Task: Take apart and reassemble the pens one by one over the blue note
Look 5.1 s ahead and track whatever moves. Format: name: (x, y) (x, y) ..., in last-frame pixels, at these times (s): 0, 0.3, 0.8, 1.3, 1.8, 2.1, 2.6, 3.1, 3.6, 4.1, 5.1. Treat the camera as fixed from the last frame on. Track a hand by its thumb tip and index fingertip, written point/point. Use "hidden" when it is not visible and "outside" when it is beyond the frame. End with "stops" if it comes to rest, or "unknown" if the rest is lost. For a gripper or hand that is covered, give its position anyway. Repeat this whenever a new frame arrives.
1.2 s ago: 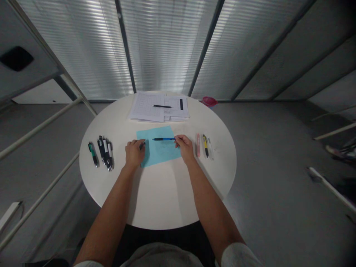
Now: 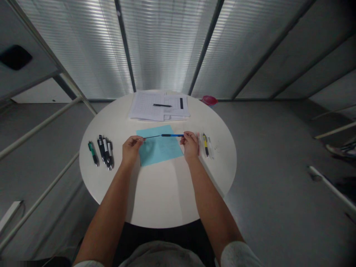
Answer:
thin ink refill: (151, 136) (147, 135) (150, 137) (150, 137) (154, 139) (155, 141) (158, 143) (162, 137) stops
left hand: (143, 139)/(142, 139) (140, 139)/(139, 139) (144, 140)/(143, 139) (144, 140)/(143, 139) (147, 142)/(146, 141) (148, 143)/(148, 142) (150, 143)/(150, 143) (146, 142)/(146, 140) (148, 144)/(149, 139) (122, 139)/(126, 135) (122, 140)/(131, 135)
right hand: (185, 134)/(185, 134) (187, 132)/(187, 133) (180, 134)/(181, 134) (186, 134)/(187, 134) (175, 142)/(173, 141) (171, 143)/(170, 138) (167, 144)/(166, 143) (170, 141)/(169, 141) (170, 142)/(169, 141) (180, 138)/(178, 134) (177, 137)/(175, 134)

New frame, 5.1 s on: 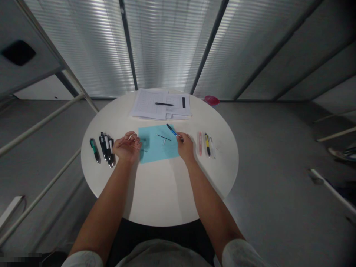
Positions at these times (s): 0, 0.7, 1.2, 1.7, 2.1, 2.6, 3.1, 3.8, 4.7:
blue pen barrel with black grip: (174, 132) (183, 127) (164, 146) (164, 145) (166, 144) (167, 145) (164, 144) stops
small white pen click piece: (164, 142) (164, 142) (164, 142) (164, 141) (157, 139) (157, 142) (153, 139) hidden hidden
left hand: (124, 138)/(132, 133) (122, 138)/(130, 134) (123, 139)/(131, 134) (124, 139)/(132, 134) (153, 146)/(153, 139) (156, 143)/(155, 144) (151, 139)/(151, 139) (154, 141)/(154, 138) (150, 142)/(151, 137)
right hand: (178, 137)/(177, 134) (183, 134)/(181, 129) (167, 147)/(163, 141) (168, 146)/(164, 142) (162, 145)/(163, 144) (161, 145)/(162, 142) (163, 143)/(160, 141) (162, 144)/(160, 141) (165, 142)/(162, 141)

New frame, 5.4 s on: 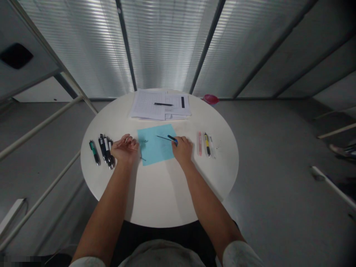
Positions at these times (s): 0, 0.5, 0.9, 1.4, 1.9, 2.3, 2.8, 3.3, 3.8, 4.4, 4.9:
blue pen barrel with black grip: (175, 139) (174, 140) (174, 138) (166, 143) (165, 143) (165, 144) (164, 144) (168, 139) (173, 137) (172, 136) (169, 138)
thin ink refill: (164, 138) (163, 138) (163, 134) (152, 139) (146, 137) (141, 136) (144, 137) (160, 132) hidden hidden hidden
left hand: (122, 141)/(127, 136) (123, 141)/(128, 136) (128, 141)/(133, 135) (155, 144)/(157, 141) (154, 141)/(154, 143) (149, 138)/(150, 138) (151, 139)/(152, 141) (151, 144)/(153, 137) (144, 151)/(146, 149) (144, 154)/(145, 153) (146, 153)/(147, 154)
right hand: (173, 142)/(174, 139) (174, 142)/(175, 141) (173, 139)/(174, 138) (165, 142)/(164, 142) (161, 144)/(162, 142) (162, 143)/(163, 144) (160, 145)/(162, 144) (168, 139)/(164, 143) (176, 137)/(169, 141) (174, 138)/(169, 141) (171, 139)/(166, 142)

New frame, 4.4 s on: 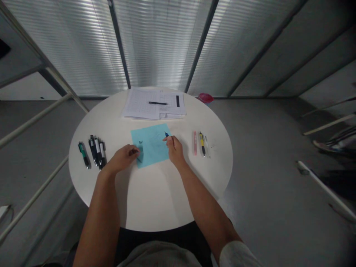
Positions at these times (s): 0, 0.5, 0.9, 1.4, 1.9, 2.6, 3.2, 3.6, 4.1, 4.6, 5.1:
blue pen barrel with black grip: (167, 136) (164, 138) (160, 142) stops
small metal spring: (139, 159) (143, 155) (146, 142) (147, 140) (149, 141) (150, 142) (152, 141) hidden hidden hidden hidden
left hand: (138, 156)/(140, 154) (141, 154)/(141, 155) (142, 144)/(143, 142) (145, 141)/(146, 138) (145, 140)/(145, 138) (146, 141)/(147, 138) (149, 143)/(150, 140) (151, 144)/(152, 141) (146, 144)/(147, 139) (142, 146)/(142, 141) (144, 145)/(144, 143)
right hand: (170, 138)/(164, 141) (166, 139)/(161, 143) (160, 142)/(157, 146) (157, 143)/(157, 147) (156, 144)/(156, 147) (156, 145)/(157, 147) (156, 144)/(157, 144) stops

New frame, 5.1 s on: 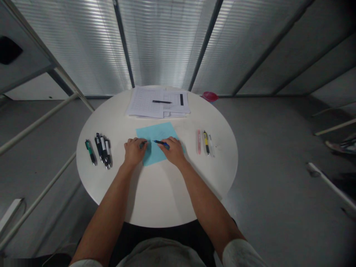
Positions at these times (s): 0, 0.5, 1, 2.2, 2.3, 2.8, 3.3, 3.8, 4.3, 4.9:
silver pen tip cone: (147, 141) (151, 140) (152, 140) (152, 141) (152, 141) (151, 140) (150, 140) (146, 137) (144, 136) (142, 135)
left hand: (148, 143)/(148, 142) (152, 139)/(151, 138) (153, 140)/(152, 140) (153, 142)/(153, 139) (152, 142)/(153, 139) (151, 140)/(151, 138) (151, 139)/(150, 139) (147, 137)/(146, 136) (145, 137)/(144, 135) (144, 136)/(142, 134)

